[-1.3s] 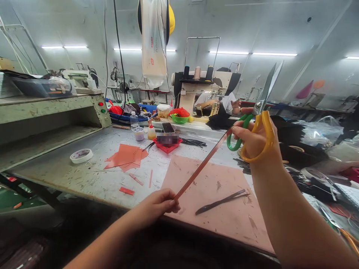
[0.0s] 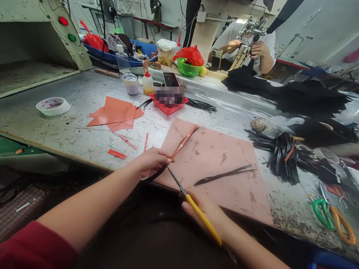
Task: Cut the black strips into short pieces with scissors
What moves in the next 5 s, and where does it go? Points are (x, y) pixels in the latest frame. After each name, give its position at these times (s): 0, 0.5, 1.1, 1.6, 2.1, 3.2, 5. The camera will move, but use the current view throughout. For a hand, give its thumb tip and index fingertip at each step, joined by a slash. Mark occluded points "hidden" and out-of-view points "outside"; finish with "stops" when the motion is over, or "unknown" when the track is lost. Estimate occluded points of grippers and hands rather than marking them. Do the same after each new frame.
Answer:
scissors with yellow and green handles: (191, 202) (190, 201) (186, 207) (175, 181) (165, 180) (181, 190) hidden
long orange template strip: (182, 144) (184, 147) (182, 157) (182, 157) (182, 157) (123, 249) (185, 155)
long black strip: (159, 173) (160, 174) (160, 177) (113, 182) (40, 191) (126, 203) (139, 190)
left hand: (172, 162)/(175, 162) (175, 164)/(176, 163) (165, 176)/(163, 184) unknown
right hand: (182, 202)/(178, 198) (181, 202)/(179, 199) (176, 207)/(175, 207) (175, 180)/(166, 170) (165, 179)/(160, 177) (125, 221)/(142, 158) unknown

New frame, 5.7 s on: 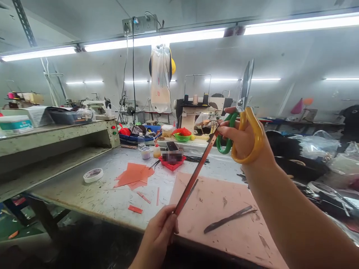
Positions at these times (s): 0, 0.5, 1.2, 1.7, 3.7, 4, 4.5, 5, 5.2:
scissors with yellow and green handles: (242, 120) (288, 172) outside outside (213, 243) (213, 250) (214, 252) (219, 187) (189, 185)
long orange template strip: (194, 178) (241, 196) (236, 205) (239, 204) (237, 211) (237, 211) (237, 211) (206, 232) (168, 224)
long black strip: (175, 214) (207, 222) (209, 225) (209, 227) (112, 215) (123, 217) (136, 217) (164, 200) (167, 198)
left hand: (178, 212)/(181, 212) (217, 218)/(214, 221) (227, 218)/(222, 220) (227, 220)/(222, 222) (114, 207)/(118, 217) (127, 210)/(129, 216) (140, 216)/(140, 218) (167, 198)/(169, 201) (170, 198)/(173, 200)
right hand: (220, 129)/(227, 113) (266, 169)/(273, 163) (240, 268)/outside outside (215, 244)/(206, 235) (218, 247)/(207, 237) (216, 256)/(208, 242) (202, 198)/(200, 178) (174, 197)/(176, 176)

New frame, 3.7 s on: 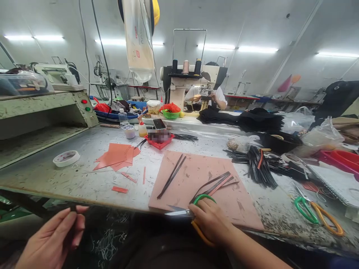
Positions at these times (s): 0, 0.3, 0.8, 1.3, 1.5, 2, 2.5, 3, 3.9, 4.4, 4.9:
scissors with yellow and green handles: (195, 215) (194, 221) (195, 223) (205, 171) (170, 170) (169, 176) (173, 178) (229, 128) (210, 135) (184, 217) (184, 216)
long orange template strip: (219, 187) (219, 187) (219, 187) (188, 217) (144, 214) (149, 213) (167, 192) (181, 176) (185, 163) (176, 160) (177, 163)
long black strip: (73, 211) (90, 210) (109, 207) (143, 186) (145, 184) (149, 189) (153, 190) (152, 215) (153, 202) (153, 198) (155, 198)
left hand: (74, 202)/(86, 209) (94, 202)/(100, 207) (113, 207)/(116, 206) (146, 184)/(150, 186) (148, 184)/(153, 185) (151, 190)/(158, 192) (157, 193)/(162, 199) (158, 214)/(167, 205) (164, 194)/(164, 196) (168, 180)/(167, 182) (169, 182)/(168, 184)
right hand: (196, 216)/(189, 209) (199, 218)/(190, 211) (197, 226)/(190, 216) (184, 184)/(182, 161) (150, 185)/(153, 160) (152, 189)/(152, 168) (155, 190)/(156, 170) (205, 137)/(213, 122) (197, 141)/(203, 133) (177, 221)/(175, 220) (175, 217)/(174, 218)

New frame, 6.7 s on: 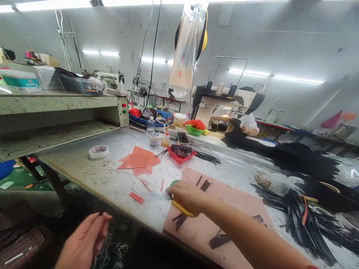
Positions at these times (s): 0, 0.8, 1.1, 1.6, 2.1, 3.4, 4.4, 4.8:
scissors with yellow and green handles: (171, 198) (212, 202) (220, 199) (262, 173) (336, 184) (280, 120) (309, 147) (322, 166)
long orange template strip: hidden (188, 247) (189, 256) (217, 196) (253, 216) (175, 212) (230, 194) (246, 196)
long black strip: (101, 215) (186, 210) (192, 207) (218, 192) (250, 218) (165, 227) (210, 242) (224, 229)
left hand: (108, 217)/(109, 220) (192, 214)/(194, 213) (196, 209)/(199, 206) (213, 207)/(214, 203) (238, 222)/(228, 221) (158, 228)/(149, 230) (204, 235)/(205, 216) (216, 236)/(217, 230)
right hand: (173, 198)/(167, 197) (191, 211)/(196, 184) (198, 207)/(203, 182) (238, 175)/(246, 161) (310, 182)/(311, 167) (220, 150)/(236, 108) (278, 146)/(288, 135) (293, 161)/(302, 152)

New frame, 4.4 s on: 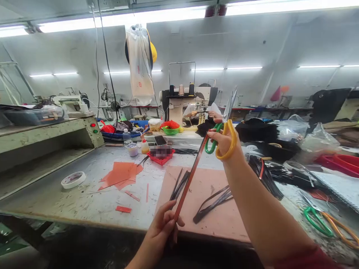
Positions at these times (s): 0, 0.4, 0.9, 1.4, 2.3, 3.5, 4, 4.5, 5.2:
scissors with yellow and green handles: (225, 127) (240, 137) (268, 151) (266, 158) (233, 255) (234, 255) (233, 255) (233, 252) (230, 257)
long orange template strip: (191, 178) (204, 174) (220, 183) (222, 185) (217, 191) (222, 191) stops
long black strip: (176, 218) (189, 205) (198, 207) (206, 202) (196, 213) (203, 208) stops
left hand: (174, 217)/(176, 202) (185, 214)/(188, 209) (196, 209)/(196, 212) (203, 206)/(202, 210) (207, 207)/(204, 207) (207, 211)/(203, 216) (205, 212)/(203, 217) (206, 211)/(203, 217) (205, 214)/(203, 221)
right hand: (209, 132)/(215, 122) (224, 139)/(230, 131) (246, 151)/(254, 144) (251, 156)/(254, 150) (226, 257)/(224, 260) (227, 257)/(222, 256) (226, 258)/(221, 257) (226, 256)/(221, 255) (222, 257)/(219, 259)

